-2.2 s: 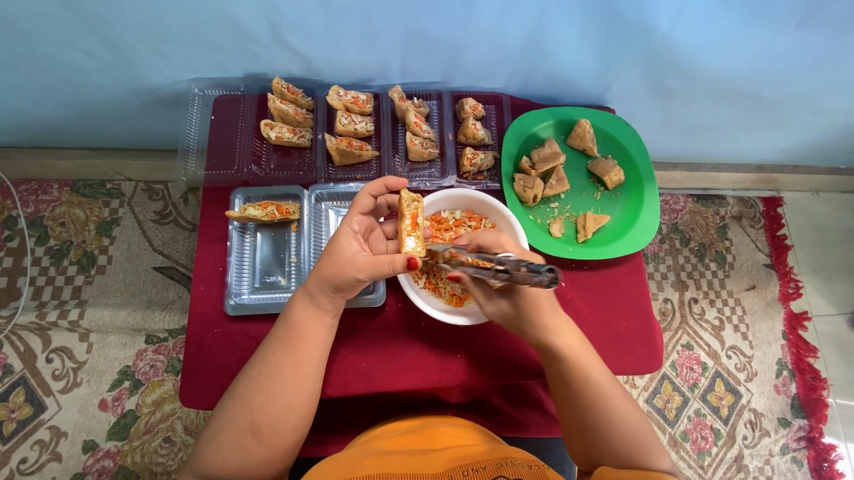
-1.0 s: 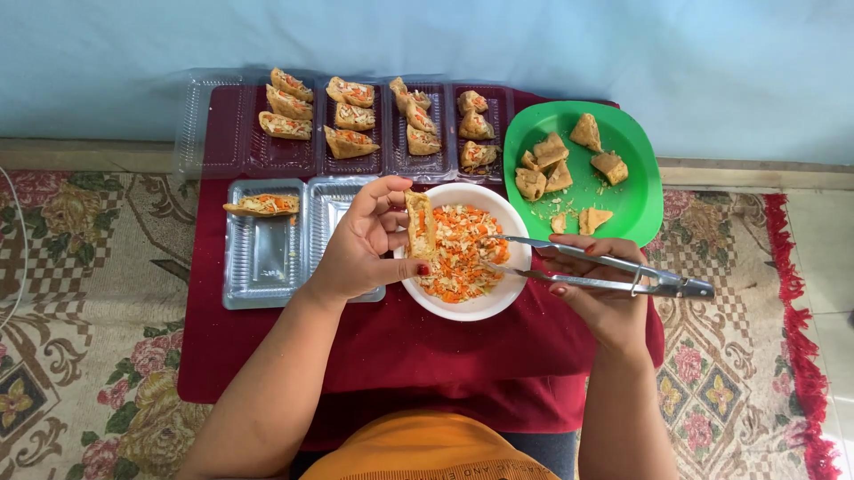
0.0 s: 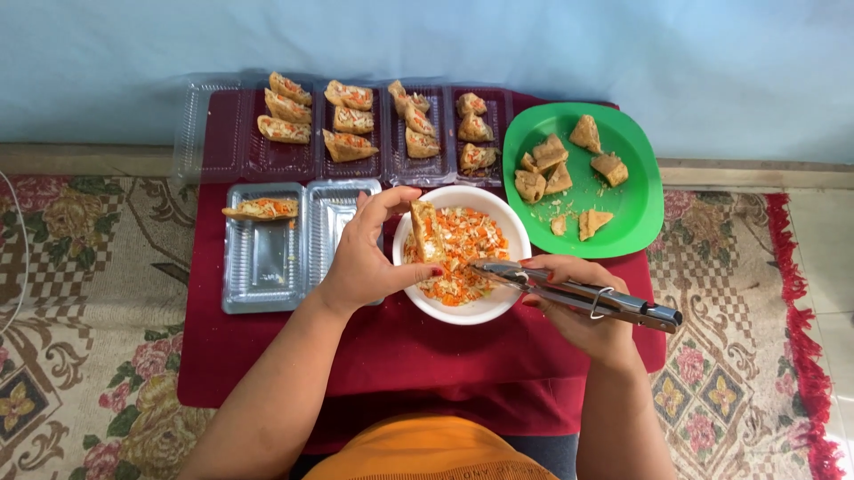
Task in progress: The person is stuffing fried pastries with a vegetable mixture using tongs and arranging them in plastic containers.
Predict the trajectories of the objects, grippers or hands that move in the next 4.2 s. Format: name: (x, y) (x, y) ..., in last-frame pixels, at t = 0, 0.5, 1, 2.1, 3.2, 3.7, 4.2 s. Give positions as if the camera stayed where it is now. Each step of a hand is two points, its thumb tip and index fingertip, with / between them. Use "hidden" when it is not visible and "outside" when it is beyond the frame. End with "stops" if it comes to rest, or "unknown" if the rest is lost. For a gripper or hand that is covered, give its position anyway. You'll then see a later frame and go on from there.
metal tongs: (576, 293) (565, 314) (585, 308) (575, 312) (553, 310) (571, 241) (539, 236)
stuffed fried pastry: (427, 233) (431, 241) (425, 228) (432, 239) (435, 242) (415, 220) (415, 216)
left hand: (445, 272)/(418, 194) (448, 275)/(425, 206) (442, 268)/(414, 200) (450, 278)/(423, 208) (448, 277)/(426, 213) (434, 262)/(401, 190) (432, 255)/(402, 182)
right hand: (520, 297)/(552, 283) (502, 304)/(550, 299) (517, 300)/(550, 287) (499, 295)/(541, 286) (480, 292)/(520, 284) (516, 267)/(531, 225) (515, 264)/(519, 228)

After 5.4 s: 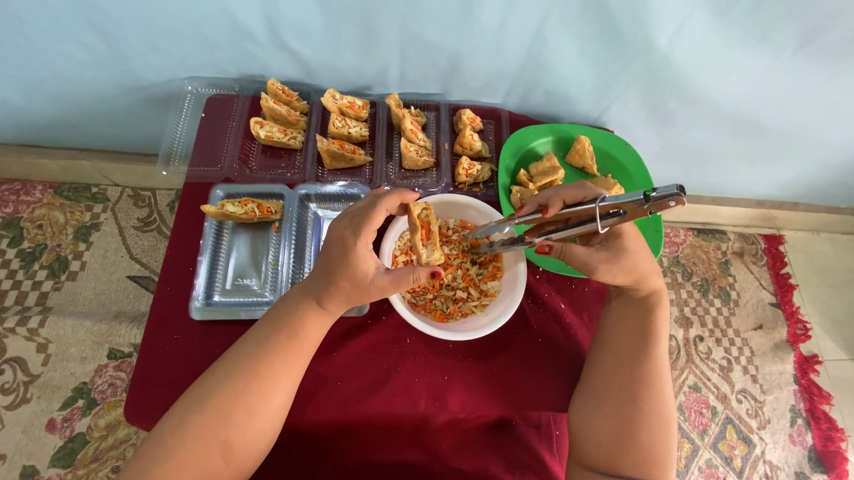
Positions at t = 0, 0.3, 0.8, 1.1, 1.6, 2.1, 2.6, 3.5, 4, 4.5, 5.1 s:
metal tongs: (576, 220) (572, 227) (574, 226) (592, 219) (588, 259) (547, 248) (552, 223) (531, 240) (549, 239) (549, 246) (528, 242)
left hand: (438, 274)/(414, 195) (437, 272)/(415, 195) (438, 272)/(415, 195) (440, 271)/(415, 195) (438, 272)/(415, 200) (431, 274)/(417, 202) (432, 276)/(415, 198) (426, 289)/(423, 210) (423, 282)/(421, 210) stops
right hand: (538, 247)/(550, 215) (532, 252)/(543, 224) (533, 249)/(545, 227) (547, 239)/(569, 217) (526, 272)/(553, 256) (491, 269)/(485, 238) (519, 246)/(500, 224) (514, 259)/(480, 244) (501, 249)/(497, 238) (513, 258)/(502, 246) (486, 254)/(479, 233)

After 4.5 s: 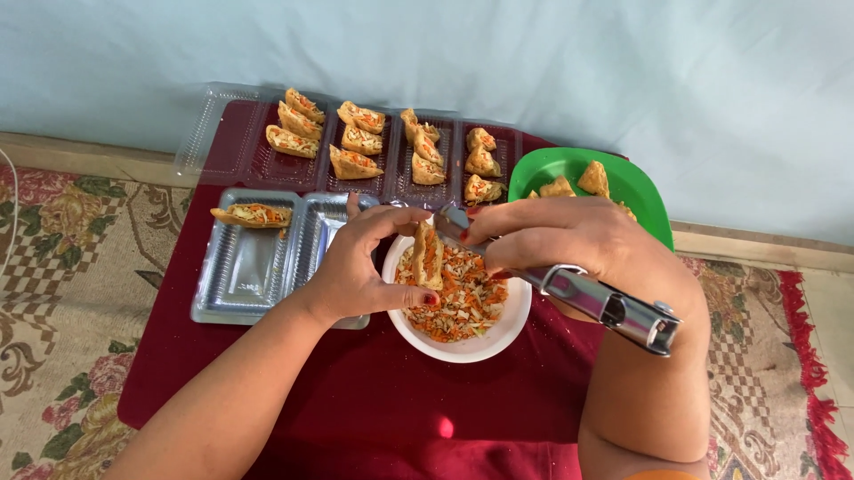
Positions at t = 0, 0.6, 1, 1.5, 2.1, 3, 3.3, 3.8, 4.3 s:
metal tongs: (554, 277) (533, 271) (560, 235) (517, 227) (587, 241) (518, 229) (502, 233) (591, 231) (572, 260)
right hand: (516, 288)/(505, 274) (490, 280)/(482, 259) (526, 278)/(508, 231) (511, 267)/(484, 238) (527, 258)/(529, 241) (504, 266)/(482, 239) (495, 255)/(473, 243) (535, 248)/(533, 226) (516, 279)/(512, 259)

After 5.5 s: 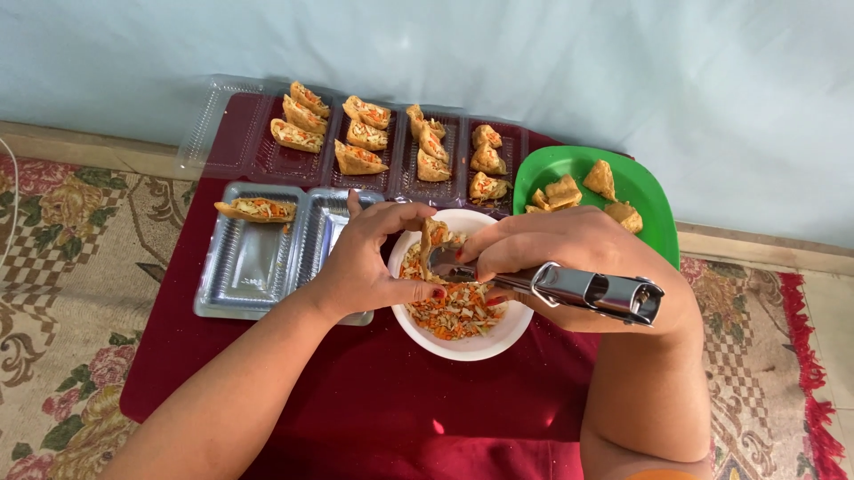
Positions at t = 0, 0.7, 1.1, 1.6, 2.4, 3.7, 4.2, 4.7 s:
metal tongs: (544, 281) (544, 275) (541, 275) (544, 250) (513, 241) (580, 249) (521, 244) (579, 238)
right hand: (516, 300)/(496, 279) (526, 298)/(494, 268) (509, 291)/(490, 268) (525, 290)/(493, 247) (495, 272)/(480, 254) (556, 274)/(528, 249) (504, 271)/(481, 254) (556, 265)/(525, 237)

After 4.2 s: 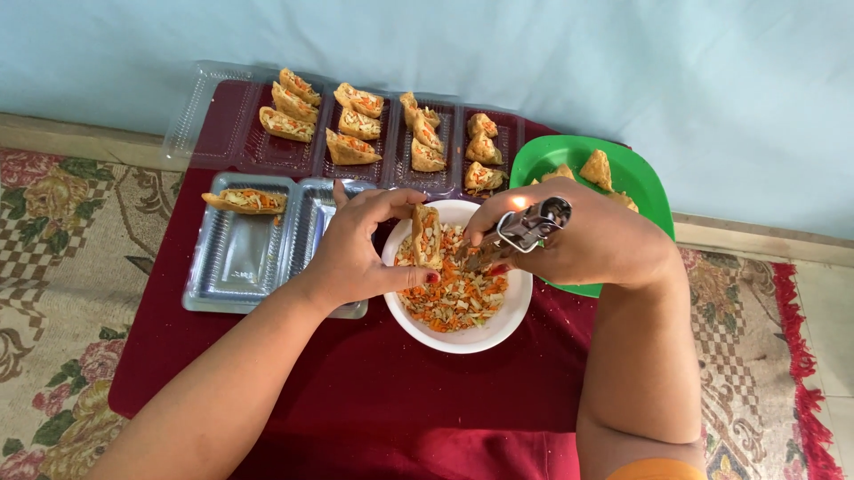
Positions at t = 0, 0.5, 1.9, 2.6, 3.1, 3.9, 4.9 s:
metal tongs: (518, 233) (577, 228) (578, 260) (561, 256) (541, 252) (531, 229) (583, 236)
right hand: (500, 261)/(477, 244) (553, 255)/(523, 226) (533, 282)/(513, 259) (526, 267)/(504, 249) (505, 271)/(491, 250) (505, 257)/(485, 231) (526, 253)/(529, 234)

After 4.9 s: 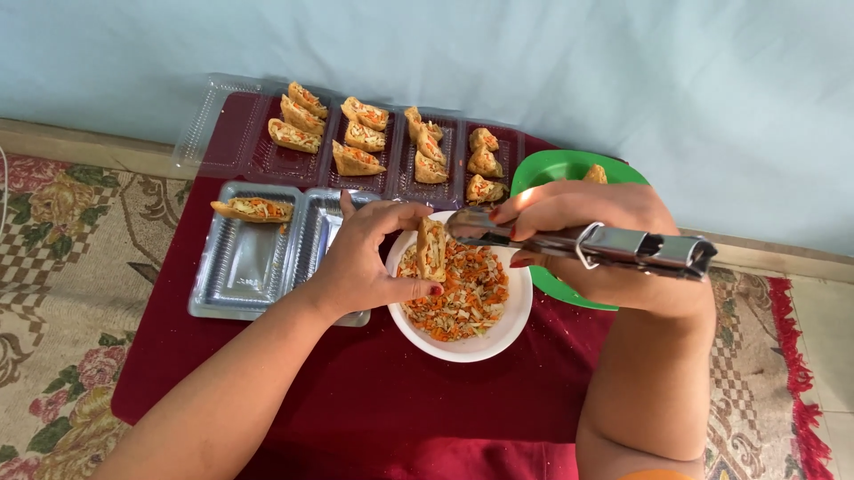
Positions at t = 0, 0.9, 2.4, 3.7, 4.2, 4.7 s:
metal tongs: (580, 243) (548, 254) (548, 241) (516, 364) (573, 331) (463, 333)
stuffed fried pastry: (431, 249) (430, 249) (428, 244) (411, 224) (411, 229) (402, 224)
left hand: (432, 293)/(429, 218) (430, 293)/(429, 218) (427, 287)/(423, 212) (434, 259)/(398, 185) (431, 258)/(393, 193) (425, 253)/(382, 190)
right hand: (526, 260)/(529, 241) (510, 272)/(501, 249) (519, 280)/(501, 238) (470, 366)/(490, 341) (516, 331)/(572, 312) (429, 324)/(452, 304)

